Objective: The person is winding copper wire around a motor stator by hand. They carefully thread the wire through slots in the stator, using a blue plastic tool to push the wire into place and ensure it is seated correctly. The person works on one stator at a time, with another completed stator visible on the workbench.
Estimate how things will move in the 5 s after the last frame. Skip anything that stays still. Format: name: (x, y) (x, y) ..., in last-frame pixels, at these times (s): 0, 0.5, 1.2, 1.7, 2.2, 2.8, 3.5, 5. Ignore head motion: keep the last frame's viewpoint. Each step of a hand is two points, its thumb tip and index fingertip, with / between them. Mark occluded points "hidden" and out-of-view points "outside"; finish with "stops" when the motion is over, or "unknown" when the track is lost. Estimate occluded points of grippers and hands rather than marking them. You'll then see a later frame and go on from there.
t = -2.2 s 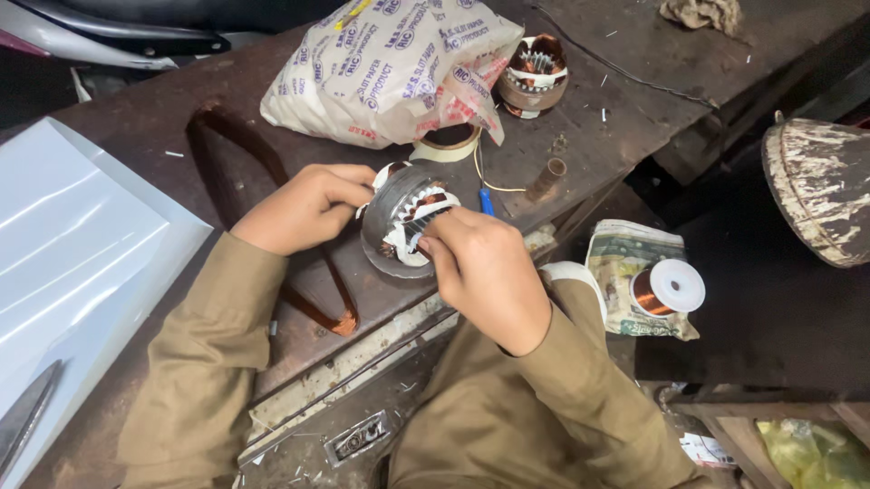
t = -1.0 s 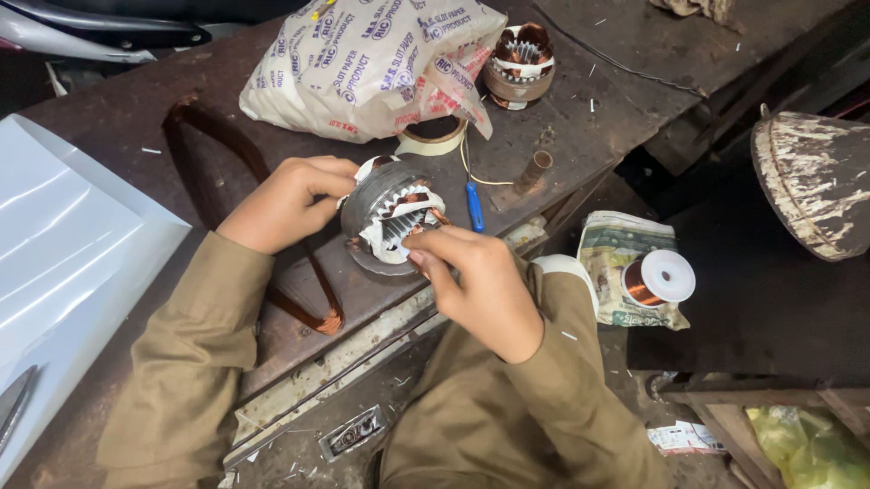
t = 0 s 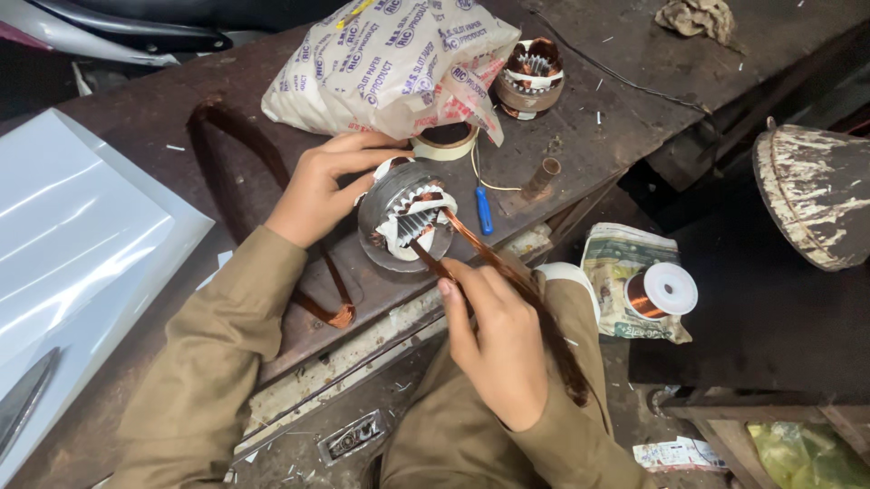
copper wire coil loop: (506, 292) (501, 290) (490, 307) (503, 300) (503, 297) (500, 309) (499, 311) (499, 365)
left hand: (382, 180)/(401, 154) (388, 188)/(396, 161) (377, 190)/(397, 161) (378, 163)/(378, 151) (377, 179)/(392, 160) (384, 191)/(396, 166) (388, 180)/(391, 164) (423, 265)/(383, 162)
right hand: (448, 287)/(448, 264) (505, 356)/(524, 334) (497, 399)/(505, 409) (510, 392)/(504, 388) (480, 359)/(468, 353) (478, 361)/(450, 347) (495, 408)/(511, 382) (519, 380)/(537, 325)

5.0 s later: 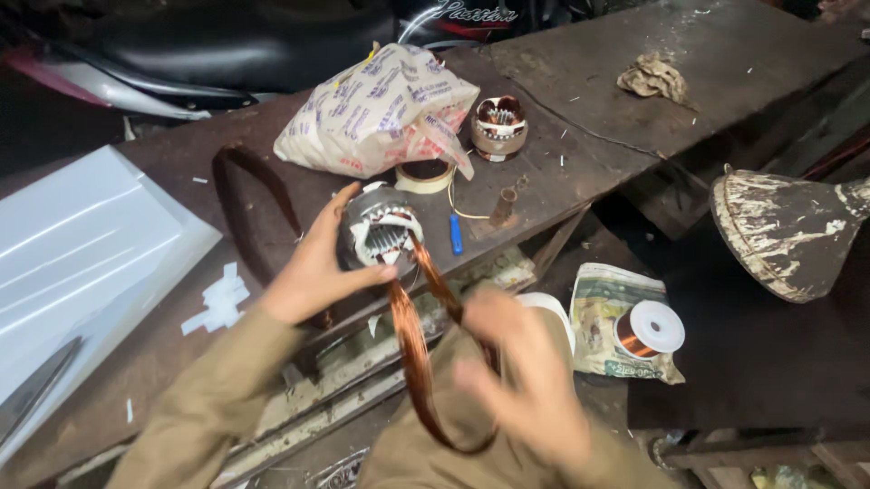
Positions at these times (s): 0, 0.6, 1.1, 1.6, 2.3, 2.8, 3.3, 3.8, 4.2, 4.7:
grey motor stator with white insulation: (379, 230) (386, 230) (389, 216) (381, 212) (384, 209) (393, 231) stops
copper wire coil loop: (439, 346) (395, 361) (395, 361) (395, 361) (395, 361) (395, 361) (419, 353) (440, 374) (423, 325) (438, 279)
left hand: (388, 272)/(359, 188) (379, 265)/(377, 199) (387, 255)/(372, 184) (378, 253)/(365, 182) (379, 253)/(364, 186) (358, 295)/(332, 263) (438, 361)/(441, 341) (485, 478)/(493, 456) (448, 394)/(449, 377) (443, 280)/(449, 266)
right hand: (463, 368)/(476, 318) (399, 264)/(386, 184) (406, 249)/(385, 195) (401, 237)/(378, 190) (403, 239)/(380, 191) (469, 281)/(474, 258) (453, 340)/(421, 320) (406, 334)/(393, 316) (440, 300)/(435, 280) (460, 261)/(448, 260)

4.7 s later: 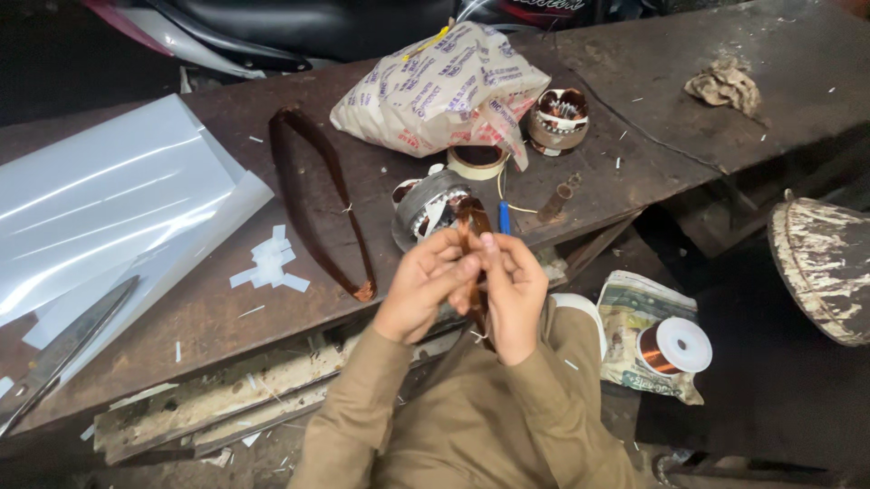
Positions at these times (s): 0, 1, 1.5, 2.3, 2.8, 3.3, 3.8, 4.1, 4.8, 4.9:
copper wire coil loop: (473, 258) (466, 281) (465, 282) (493, 263) (498, 266) (495, 250) (480, 247) (494, 244) stops
left hand: (474, 261)/(481, 248) (407, 195)/(424, 180) (420, 205)/(438, 187) (407, 199)/(426, 183) (412, 192)/(428, 190) (419, 193)/(415, 182) (421, 191)/(417, 179) (416, 198)/(424, 184) (410, 206)/(422, 186) (412, 207)/(423, 184)
right hand: (493, 244)/(480, 241) (463, 224)/(463, 247) (465, 217)/(472, 234) (476, 234)/(483, 221) (472, 228)/(477, 217) (475, 231)/(478, 210) (469, 238)/(467, 206) (461, 222)/(467, 208) (468, 225)/(468, 211) (470, 224)/(470, 214)

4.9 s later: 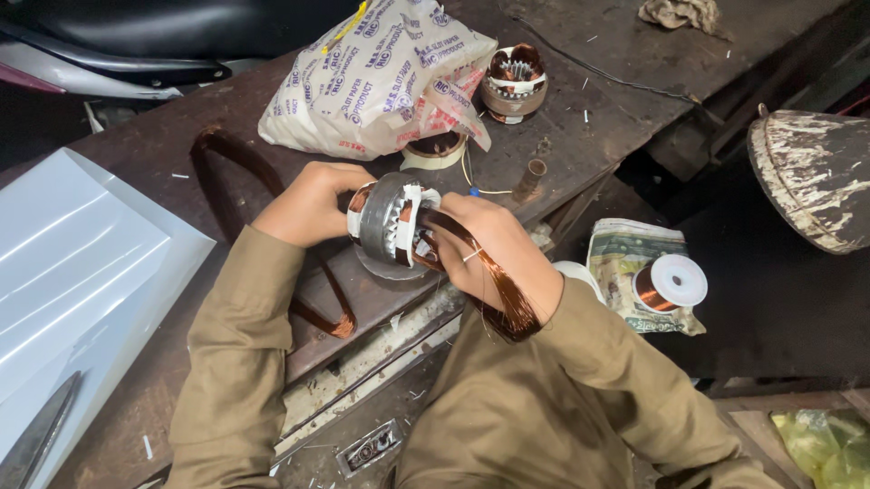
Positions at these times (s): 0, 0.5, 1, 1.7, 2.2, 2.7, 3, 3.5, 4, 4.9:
right hand: (442, 238)/(439, 227) (443, 245)/(427, 225) (437, 236)/(441, 233) (434, 240)/(433, 228) (441, 240)/(436, 232) (435, 236)/(438, 232) (439, 241)/(429, 221) (437, 237)/(431, 220) (443, 241)/(432, 227) (459, 236)/(456, 225)

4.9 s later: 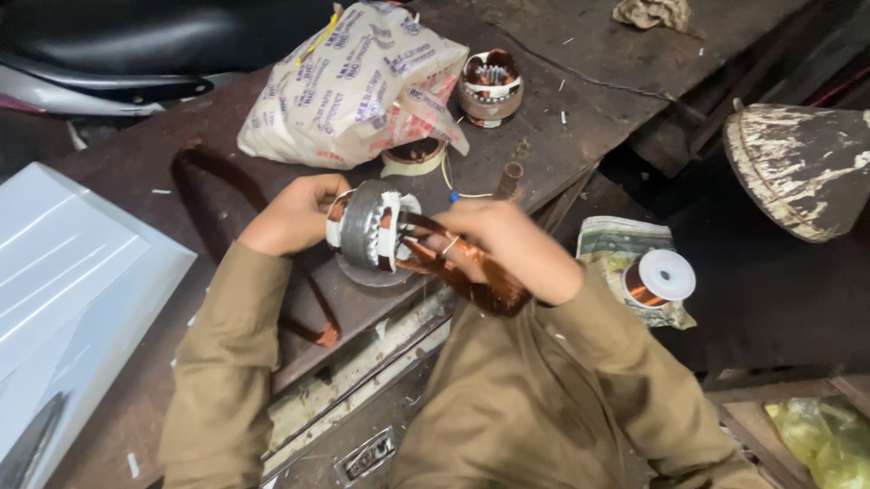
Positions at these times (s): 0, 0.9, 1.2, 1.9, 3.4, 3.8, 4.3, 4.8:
copper wire coil loop: (459, 264) (444, 283) stops
right hand: (436, 243)/(432, 233) (286, 414)/(251, 394) (288, 411)/(276, 403) outside (410, 250)/(413, 239) (406, 250)/(398, 236) (411, 240)/(400, 225) (402, 229)/(420, 201)

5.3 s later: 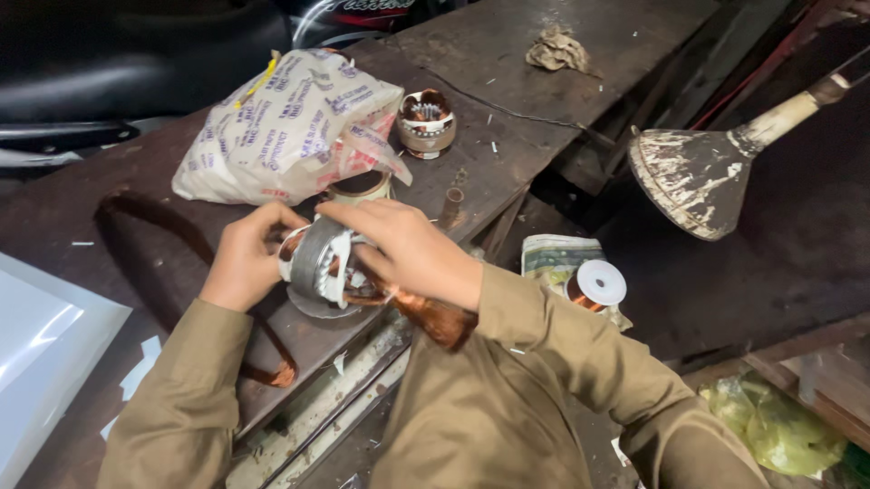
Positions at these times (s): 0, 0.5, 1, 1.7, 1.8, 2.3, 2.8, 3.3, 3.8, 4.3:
copper wire coil loop: (421, 307) (421, 307) (421, 307) (360, 318) (366, 323) (344, 341) (348, 347) (354, 338) (341, 328) (338, 336)
left hand: (311, 247)/(302, 233) (304, 218)/(302, 213) (299, 227)/(290, 212) (296, 220)/(294, 219) (299, 221)/(294, 219) (308, 220)/(296, 215) (306, 227)/(298, 214) (309, 291)/(289, 274) (328, 309)/(302, 287) (328, 309)/(307, 290)
right hand: (362, 250)/(321, 202) (371, 268)/(323, 210) (380, 300)/(365, 266) (358, 303)/(345, 277) (357, 302)/(345, 277) (351, 311)/(345, 281) (351, 311)/(348, 287) (351, 303)/(345, 275) stops

